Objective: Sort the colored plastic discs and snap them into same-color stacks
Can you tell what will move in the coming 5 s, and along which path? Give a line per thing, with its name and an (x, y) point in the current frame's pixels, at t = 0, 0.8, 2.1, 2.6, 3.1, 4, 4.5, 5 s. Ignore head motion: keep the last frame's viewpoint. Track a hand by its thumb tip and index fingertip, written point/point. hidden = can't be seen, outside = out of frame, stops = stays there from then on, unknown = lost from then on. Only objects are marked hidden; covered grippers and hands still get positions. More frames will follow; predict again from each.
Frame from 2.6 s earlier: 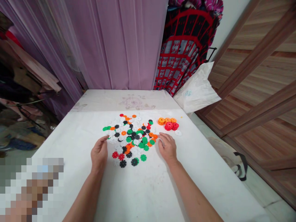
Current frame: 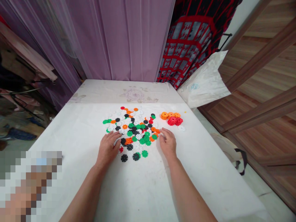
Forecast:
green plastic disc: (154, 137) (149, 136) (162, 133) (162, 134) (162, 134) (162, 134) (162, 134) hidden
green plastic disc: hidden hidden hidden hidden (145, 128) (142, 126) (163, 132) (161, 134)
right hand: (161, 135)/(158, 131) (148, 137)/(146, 135) (161, 135)/(160, 131) (150, 131)/(146, 128) (143, 128)/(141, 125) (142, 126)/(138, 124) (166, 131)/(166, 129) (164, 132)/(163, 130)

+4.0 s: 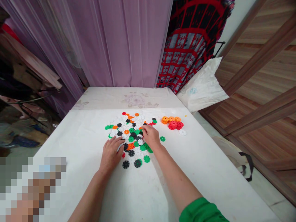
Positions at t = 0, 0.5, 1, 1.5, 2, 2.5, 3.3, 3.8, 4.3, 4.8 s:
green plastic disc: (144, 131) (165, 136) (163, 138) (163, 138) (163, 137) (163, 137) hidden hidden (163, 138) hidden
green plastic disc: hidden (152, 144) (152, 144) (152, 144) (152, 144) (152, 144) (154, 142) (159, 139) (165, 137) (163, 138)
right hand: (143, 130)/(140, 129) (167, 135)/(167, 133) (166, 136)/(164, 134) (164, 143)/(161, 134) (163, 141)/(161, 132) (163, 141)/(161, 133) (155, 144)/(152, 139) (156, 141)/(153, 136) (166, 135)/(167, 134) (166, 136)/(165, 133)

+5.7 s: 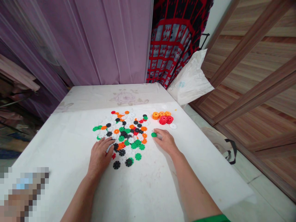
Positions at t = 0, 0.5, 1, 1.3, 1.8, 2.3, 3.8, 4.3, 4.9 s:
green plastic disc: (138, 142) (138, 142) (138, 142) (138, 142) (138, 144) (158, 134) (154, 134) stops
right hand: (155, 138)/(152, 131) (155, 138)/(152, 130) (155, 135)/(154, 130) (141, 144)/(137, 143) (140, 143)/(135, 143) (158, 131)/(160, 128) (156, 135)/(154, 130) (154, 137)/(153, 130) (138, 145)/(136, 143)

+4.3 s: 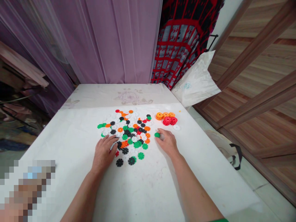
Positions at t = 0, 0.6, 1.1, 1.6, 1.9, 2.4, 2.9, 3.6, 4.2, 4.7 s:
green plastic disc: (136, 145) (136, 145) (137, 146) (159, 133) (157, 134) stops
right hand: (157, 137)/(156, 130) (141, 144)/(139, 142) (137, 148)/(133, 142) (160, 135)/(161, 127) (158, 136)/(159, 128) (158, 135)/(158, 128) (141, 146)/(139, 145) (140, 145)/(137, 144) (142, 145)/(139, 140) (142, 144)/(139, 139)

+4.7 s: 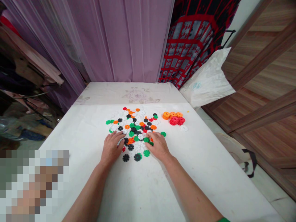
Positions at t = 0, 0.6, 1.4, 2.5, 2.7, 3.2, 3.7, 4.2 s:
green plastic disc: (147, 140) (162, 132) (163, 133) (163, 135) (163, 134) (163, 134) hidden hidden
green plastic disc: (151, 144) (151, 144) (151, 144) (151, 144) (151, 144) (151, 145) (164, 133) (163, 133)
right hand: (147, 142)/(145, 137) (162, 134)/(164, 124) (164, 135)/(165, 125) (162, 136)/(159, 131) (154, 145)/(151, 141) (153, 148)/(148, 139) (165, 135)/(169, 124) (164, 135)/(167, 124)

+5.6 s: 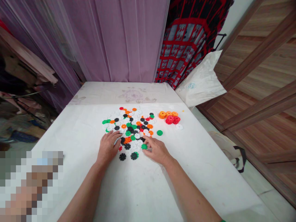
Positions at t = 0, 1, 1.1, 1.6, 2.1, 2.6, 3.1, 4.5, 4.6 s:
green plastic disc: (144, 147) (159, 133) (159, 133) (159, 133) (159, 133) (159, 133) (159, 133) hidden hidden
green plastic disc: hidden hidden hidden hidden hidden hidden (136, 129) (160, 132) (160, 132)
pile of mixed-color plastic discs: (129, 130) (129, 130) (130, 130) (129, 128) (129, 126) stops
left hand: (119, 139)/(122, 135) (123, 144)/(124, 137) (128, 150)/(128, 141) (137, 141)/(132, 128) (131, 146)/(125, 130) (132, 133)/(128, 121) (133, 138)/(135, 135) (111, 123)/(111, 120) (111, 123)/(111, 120)
right hand: (145, 150)/(140, 138) (163, 132)/(165, 124) (166, 132)/(166, 125) (162, 137)/(159, 131) (144, 150)/(143, 153) (143, 132)/(139, 129) (139, 131)/(135, 127) (161, 133)/(161, 130) (160, 133)/(160, 130)

